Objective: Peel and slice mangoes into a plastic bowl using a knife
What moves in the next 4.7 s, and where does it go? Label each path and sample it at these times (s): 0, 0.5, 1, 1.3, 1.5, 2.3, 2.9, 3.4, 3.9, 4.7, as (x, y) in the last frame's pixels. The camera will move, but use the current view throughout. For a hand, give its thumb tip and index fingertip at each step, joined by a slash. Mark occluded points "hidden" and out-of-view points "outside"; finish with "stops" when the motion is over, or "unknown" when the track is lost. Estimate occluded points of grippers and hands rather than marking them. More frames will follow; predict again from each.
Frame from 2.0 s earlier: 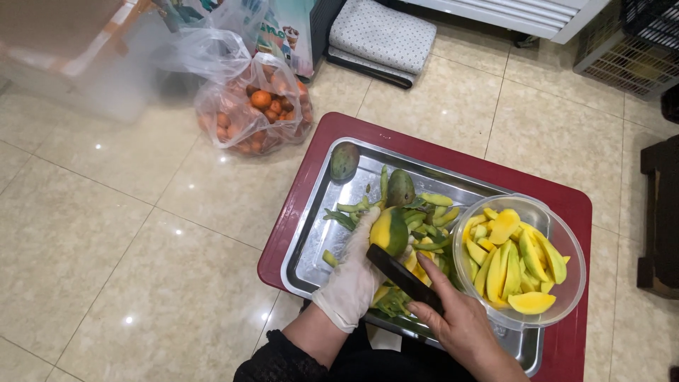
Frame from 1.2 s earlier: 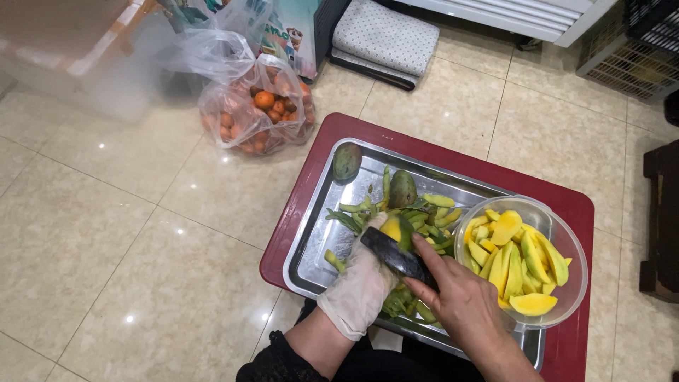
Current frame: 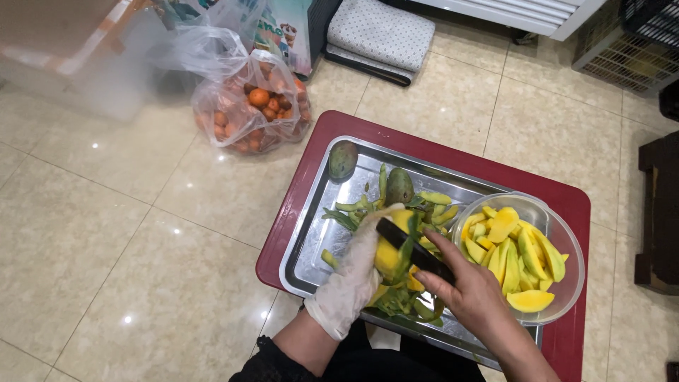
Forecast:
partly peeled mango: (395, 244) (391, 235) (392, 237) (399, 245) (398, 244) (392, 243) (381, 224) (374, 225) (377, 228) (388, 233)
dark-bladed knife with wooden handle: (430, 262) (430, 269) (431, 260) (433, 248) (431, 250) (436, 252) (423, 271) (416, 281) (418, 274) (414, 253)
left hand: (391, 220)/(397, 208) (384, 214)/(394, 198) (385, 213)/(397, 197) (397, 223)/(401, 202) (391, 222)/(401, 206) (388, 221)/(396, 205) (373, 213)/(364, 194) (362, 202)/(379, 204) (366, 207)/(383, 216) (373, 211)/(387, 212)
right hand: (419, 274)/(427, 230) (421, 281)/(429, 234) (422, 270)/(428, 224) (423, 261)/(431, 215) (425, 264)/(433, 219) (433, 230)/(424, 209) (426, 255)/(400, 241) (404, 289)/(411, 242) (406, 285)/(418, 238) (404, 259)/(409, 220)

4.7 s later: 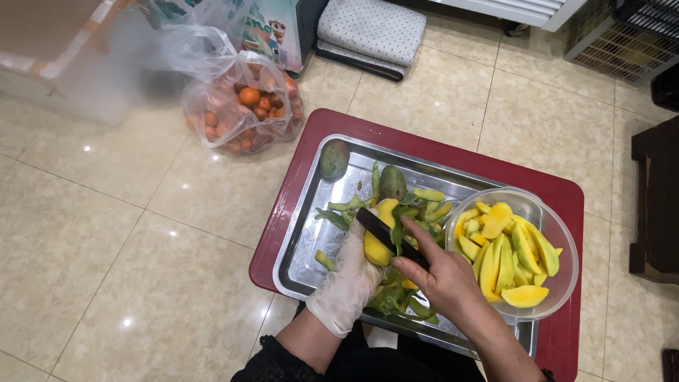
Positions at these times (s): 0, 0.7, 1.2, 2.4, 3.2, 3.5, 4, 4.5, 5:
partly peeled mango: (382, 232) (378, 236) (381, 241) (372, 244) (376, 236) (377, 237) (378, 240) (383, 244) (390, 244)
dark-bladed knife with wooden handle: (408, 253) (421, 260) (427, 258) (423, 296) (415, 289) (417, 288) (419, 287) (416, 279) (410, 263)
left hand: (366, 211)/(381, 211) (369, 214)/(380, 213) (374, 216)/(393, 210) (358, 225)/(382, 235) (365, 214)/(392, 229) (367, 214)/(392, 229) (373, 213)/(395, 228) (377, 222)/(389, 230) (371, 223)/(386, 220)
right hand: (398, 260)/(403, 220) (411, 267)/(416, 223) (420, 269)/(426, 225) (417, 264)/(420, 307) (407, 304)/(414, 253) (411, 303)/(415, 251) (413, 305)/(419, 252) (407, 296)/(412, 246) (396, 274)/(406, 231)

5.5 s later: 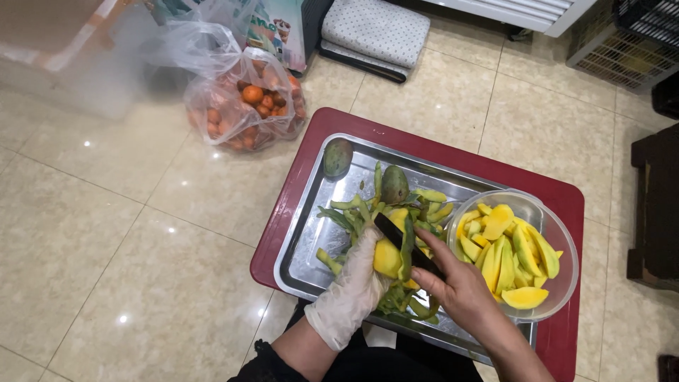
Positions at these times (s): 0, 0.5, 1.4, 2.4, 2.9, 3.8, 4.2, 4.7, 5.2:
partly peeled mango: (393, 244) (397, 250) (401, 276) (379, 250) (385, 253) (388, 248) stops
dark-bladed knife with wooden handle: (423, 261) (429, 249) (440, 265) (405, 299) (408, 292) (422, 289) (414, 273) (419, 273) (426, 273)
left hand: (381, 224)/(393, 216) (390, 229)/(393, 224) (399, 256)/(424, 260) (372, 228)/(388, 230) (374, 229)/(391, 231) (379, 227)/(390, 226) (373, 228)/(375, 214) (383, 225)/(384, 219) (385, 232)/(383, 217)
right hand: (413, 271)/(418, 227) (421, 260)/(426, 218) (431, 236)/(423, 227) (396, 312)/(397, 261) (400, 307)/(402, 257) (414, 305)/(429, 247) (402, 284)/(415, 245) (408, 285)/(419, 240) (418, 285)/(424, 240)

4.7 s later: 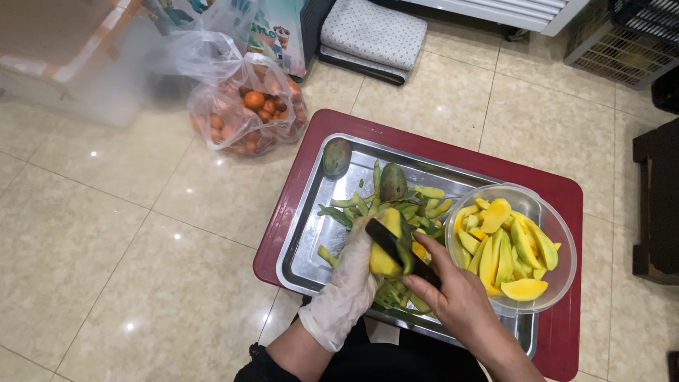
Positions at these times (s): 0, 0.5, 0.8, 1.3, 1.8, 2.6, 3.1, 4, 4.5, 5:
partly peeled mango: (388, 242) (388, 243) (386, 245) (388, 247) (388, 248) (386, 258) (382, 258) (379, 246) (381, 246) (386, 245)
dark-bladed knife with wooden handle: (417, 266) (424, 266) (418, 255) (420, 247) (421, 244) (420, 246) (427, 258) (444, 276) (421, 291) (419, 275)
left hand: (379, 219)/(382, 215) (383, 226)/(381, 213) (378, 226)/(376, 221) (378, 227)/(387, 213) (380, 231)/(392, 214) (386, 241)/(390, 232) (378, 237)/(387, 227) (367, 228)/(397, 238) (370, 220)/(385, 229) (379, 222)/(386, 225)
right hand: (405, 278)/(417, 234) (415, 277)/(421, 234) (410, 266)/(413, 226) (414, 255)/(415, 219) (417, 252)/(416, 219) (413, 258)/(418, 220) (422, 271)/(422, 229) (449, 263)/(421, 251) (414, 303)/(419, 260) (411, 286)/(417, 244)

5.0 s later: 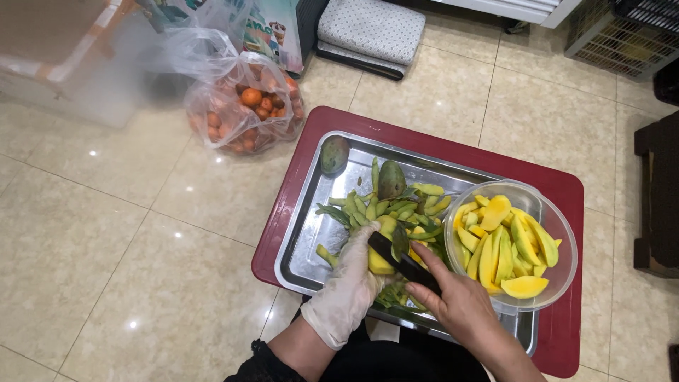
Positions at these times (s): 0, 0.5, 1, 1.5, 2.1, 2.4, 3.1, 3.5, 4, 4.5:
partly peeled mango: (384, 245) (390, 250) (378, 229) (383, 241) (383, 245) (391, 258) (366, 237) (368, 235) stops
dark-bladed knife with wooden handle: (418, 275) (425, 248) (419, 275) (414, 247) (411, 244) (430, 260) (415, 272) (409, 288) (410, 283) (414, 278)
left hand: (376, 222)/(384, 225) (384, 234)/(382, 218) (363, 217)/(364, 203) (376, 228)/(373, 211) (376, 230)/(377, 214) (381, 244)/(388, 230) (354, 215)/(362, 215) (356, 215)/(382, 221) (358, 215)/(376, 220) (358, 212)/(375, 216)
right hand: (409, 287)/(415, 243) (417, 256)/(419, 221) (410, 287)/(417, 245) (404, 252)/(407, 220) (405, 247)/(405, 217) (418, 223)/(417, 240) (415, 276)/(419, 232) (400, 303)/(408, 248) (400, 299)/(405, 249) (407, 291)/(410, 243)

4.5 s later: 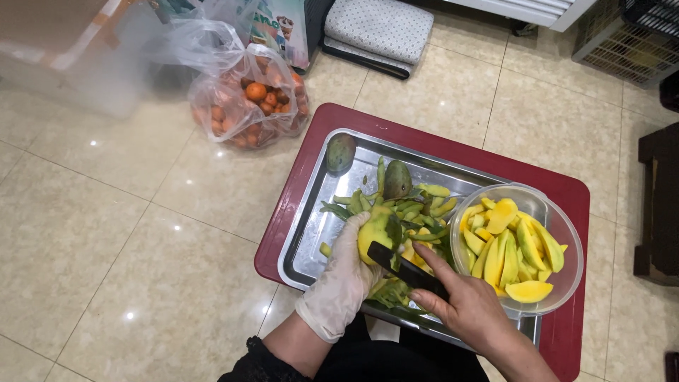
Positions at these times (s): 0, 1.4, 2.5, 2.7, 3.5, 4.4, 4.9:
partly peeled mango: (379, 236) (378, 235) (384, 257) (374, 246) (378, 248) (382, 251) (376, 237)
dark-bladed knife with wooden handle: (420, 279) (422, 264) (421, 258) (421, 264) (405, 254) (433, 249) (418, 298)
left hand: (366, 211)/(382, 216) (366, 220)/(366, 211) (383, 230)/(391, 236) (363, 225)/(370, 221) (370, 227)/(375, 216) (369, 225)/(389, 228) (365, 215)/(381, 212)
right hand: (414, 292)/(417, 244) (411, 270)/(414, 232) (420, 225)/(410, 226) (421, 243)/(413, 225) (391, 259)/(403, 217) (423, 250)/(428, 214) (408, 313)/(418, 258)

